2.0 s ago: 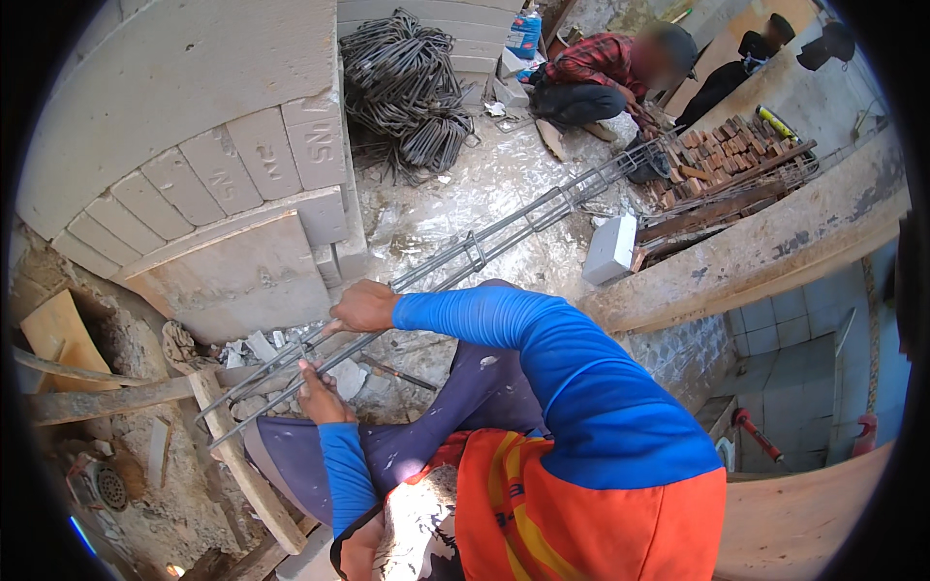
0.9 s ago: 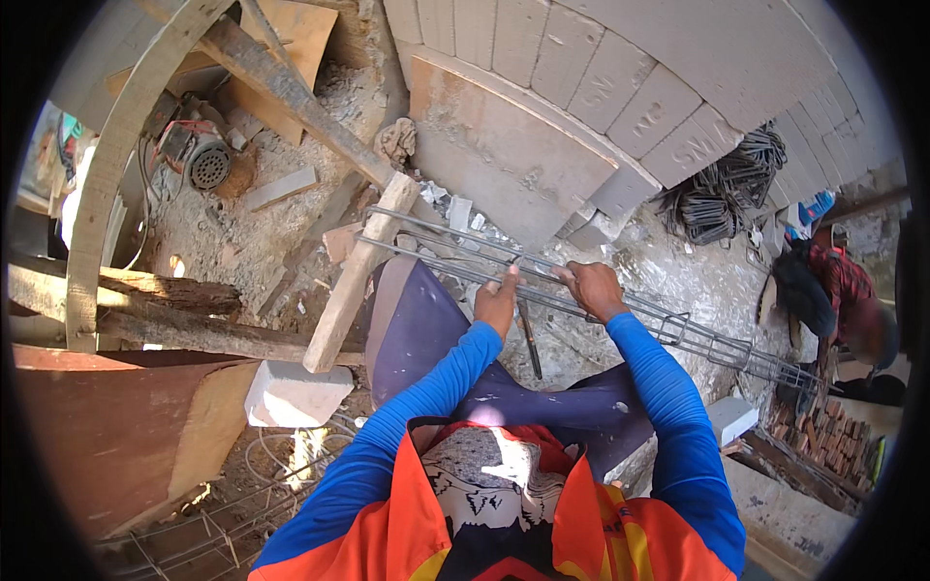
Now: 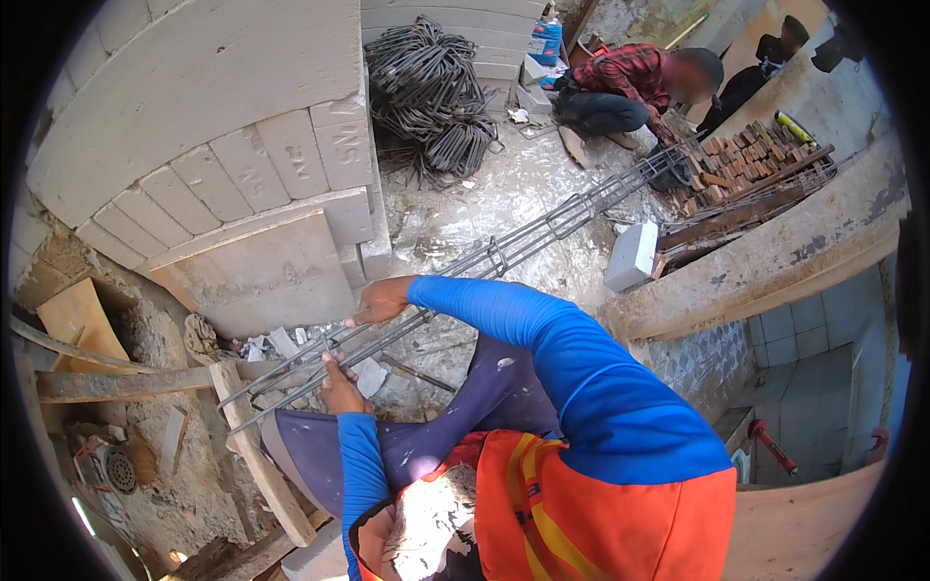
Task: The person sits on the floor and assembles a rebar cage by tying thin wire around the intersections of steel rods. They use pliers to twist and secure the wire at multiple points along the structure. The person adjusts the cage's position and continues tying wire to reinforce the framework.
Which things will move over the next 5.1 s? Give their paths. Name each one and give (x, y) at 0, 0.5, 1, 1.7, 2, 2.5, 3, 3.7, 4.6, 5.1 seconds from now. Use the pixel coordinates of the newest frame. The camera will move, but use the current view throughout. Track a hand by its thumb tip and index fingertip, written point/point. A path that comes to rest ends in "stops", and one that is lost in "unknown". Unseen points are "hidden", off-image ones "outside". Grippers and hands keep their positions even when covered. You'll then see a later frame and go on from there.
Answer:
left hand: (322, 355)/(342, 356) (320, 357)/(338, 359) (321, 358)/(333, 357) (320, 356)/(331, 355) (319, 356)/(333, 356) (318, 356)/(332, 357) (329, 344)/(347, 347) (334, 349)/(354, 351) (337, 348)/(355, 353) (342, 350)/(358, 364)

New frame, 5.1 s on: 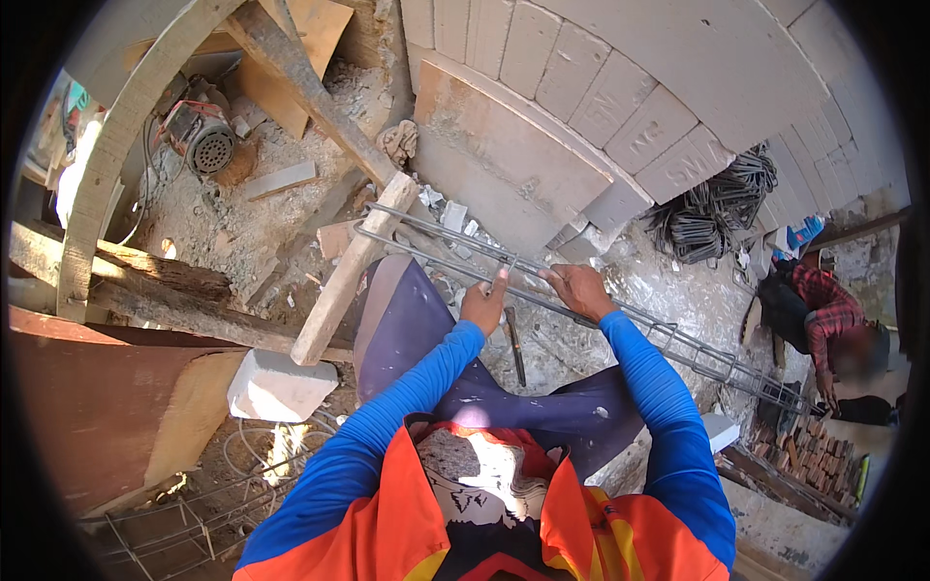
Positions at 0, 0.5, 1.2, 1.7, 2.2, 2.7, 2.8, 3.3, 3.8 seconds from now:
left hand: (505, 277)/(498, 297) (416, 253)/(402, 242) (447, 255)/(426, 243) (449, 268)/(433, 251) (501, 261)/(518, 246) (497, 257)/(512, 244) (491, 258)/(507, 246) (496, 257)/(514, 244) (473, 224)/(470, 201)
right hand: (541, 272)/(557, 282) (537, 270)/(556, 294) (538, 272)/(554, 276) (536, 272)/(551, 283) (548, 270)/(558, 269) (543, 322)/(554, 325) (532, 317)/(552, 323) (556, 343)/(556, 342) (556, 357)/(553, 357)

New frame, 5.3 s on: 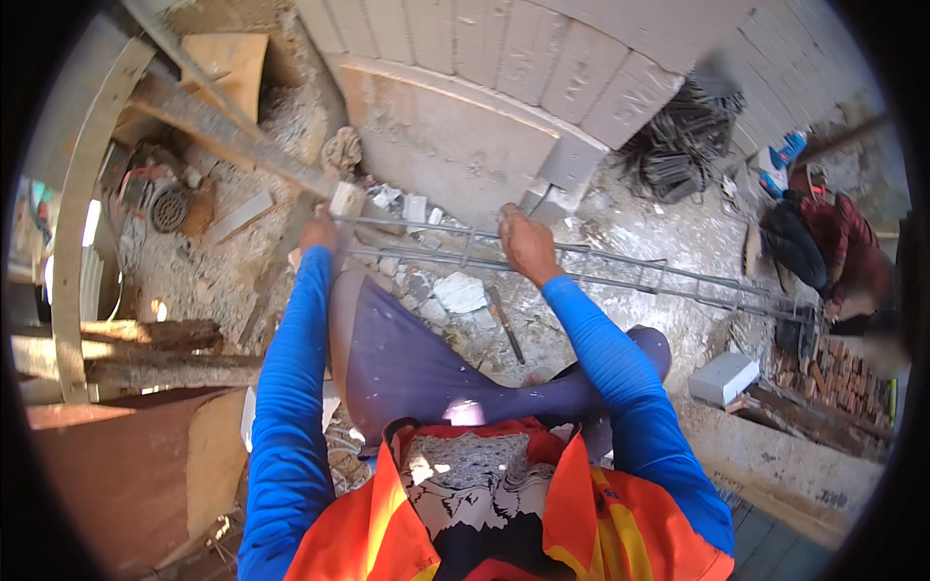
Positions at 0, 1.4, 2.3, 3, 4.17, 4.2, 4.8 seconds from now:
thin tie wire: (503, 214) (493, 213) (493, 213) (492, 211) (549, 200) stops
left hand: (321, 205)/(317, 223) (312, 208)/(306, 217) (309, 212)/(306, 218) (311, 207)/(304, 218) (322, 200)/(296, 208) (325, 198)/(297, 206) (528, 229)/(528, 232)
right hand: (500, 219)/(506, 216) (496, 228)/(500, 225) (491, 222)/(498, 220) (493, 224)/(499, 221) (549, 198)/(551, 199) (557, 195)/(560, 197) (580, 177)/(579, 178)

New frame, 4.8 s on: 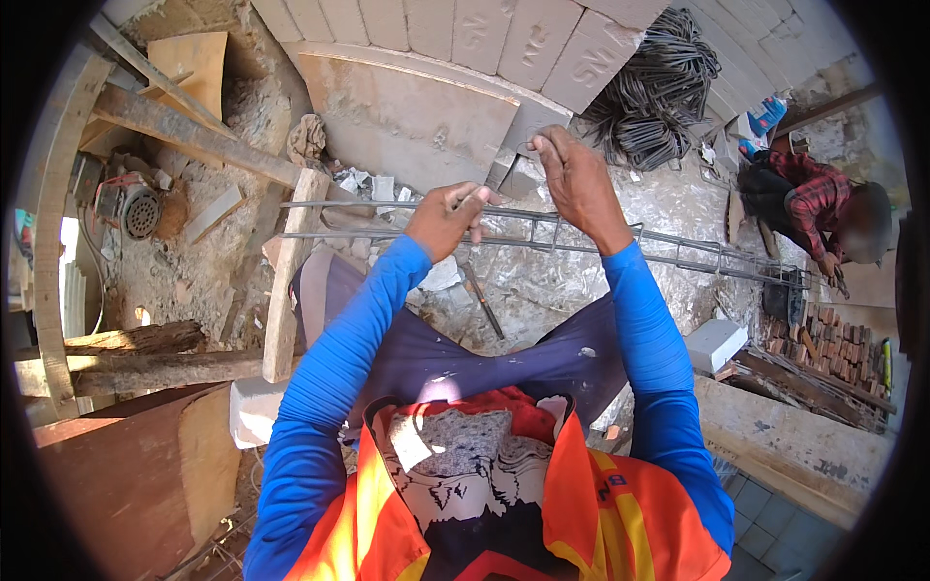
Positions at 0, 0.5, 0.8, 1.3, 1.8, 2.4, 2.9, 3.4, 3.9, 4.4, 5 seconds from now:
thin tie wire: (509, 168) (494, 183) (495, 213) (406, 289) (410, 290) (427, 305) (435, 306) (419, 278) (426, 286) (426, 294) (441, 289)
left hand: (490, 198)/(492, 202) (448, 219)/(439, 215) (386, 257)/(379, 255) (405, 294)/(400, 291) (372, 299)/(387, 280) (420, 311)/(434, 311) (424, 311)/(444, 309) (402, 279)/(432, 271) (425, 304)/(450, 297) (429, 308)/(444, 325) (434, 308)/(464, 318)
right hand: (541, 141)/(540, 143) (543, 153)/(553, 169) (645, 156)/(620, 161) (415, 297)/(413, 292) (426, 286)/(432, 295) (440, 306)/(443, 302) (441, 316)/(451, 313) (435, 318)/(445, 330) (436, 295)/(424, 262) (429, 293)/(417, 263) (444, 267)/(438, 246)

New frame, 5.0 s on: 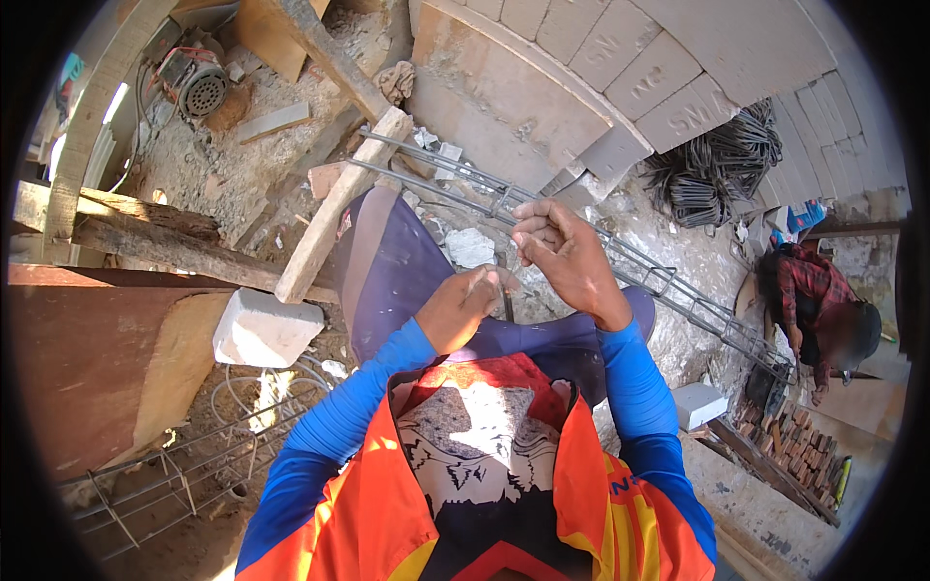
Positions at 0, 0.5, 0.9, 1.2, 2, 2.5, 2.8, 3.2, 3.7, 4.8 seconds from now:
thin tie wire: (506, 259) (495, 254) (468, 212) (461, 214) (487, 237) (470, 219) (491, 178) (488, 175) (505, 181) (518, 197)
left hand: (495, 273)/(512, 295) (500, 261)/(515, 282) (463, 198)/(476, 214) (412, 152)/(418, 167) (477, 235)/(479, 243) (455, 247)/(461, 240) (456, 213)/(448, 212) (450, 191)/(445, 188) (489, 203)/(485, 193) (519, 190)/(513, 182)
right hand: (519, 239)/(518, 219) (502, 262)/(494, 235) (478, 245)/(473, 226) (496, 240)/(483, 259) (498, 238)/(493, 232) (486, 192)/(496, 222) (503, 163)/(516, 176) (493, 170)/(497, 174) (513, 165)/(511, 158) (537, 220)/(534, 195)

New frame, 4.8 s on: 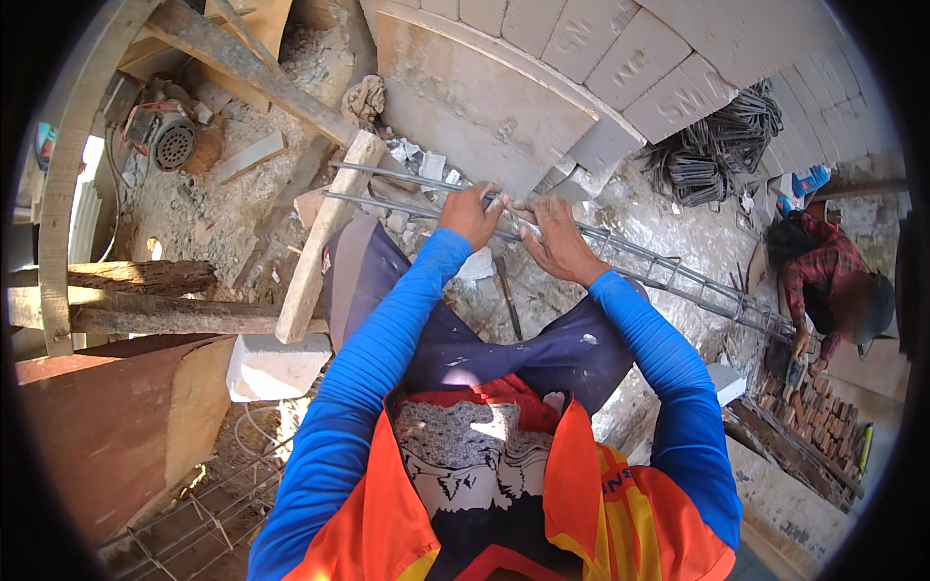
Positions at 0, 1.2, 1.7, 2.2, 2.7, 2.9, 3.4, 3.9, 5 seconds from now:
dark metal pliers: (509, 298) (509, 298) (509, 298) (509, 298) (509, 298) (509, 298) (509, 298) (512, 288) (591, 226)
thin tie wire: (504, 206) (498, 205) (500, 194) (527, 183) (604, 155) (509, 163) (515, 196) (509, 196) hidden
left hand: (504, 199)/(497, 190) (500, 215)/(487, 198) (497, 213)/(487, 201) (508, 179)/(508, 178) (606, 125)/(601, 114) (496, 176)/(483, 159) (516, 199)/(510, 186) (515, 207)/(517, 199) (512, 214)/(505, 181)
right hand: (527, 229)/(520, 203) (507, 210)/(491, 218) (505, 203)/(503, 185) (521, 197)/(514, 182) (560, 177)/(551, 169) (530, 170)/(529, 173) (507, 300)/(510, 281) (515, 305)/(519, 281) (610, 220)/(596, 179)

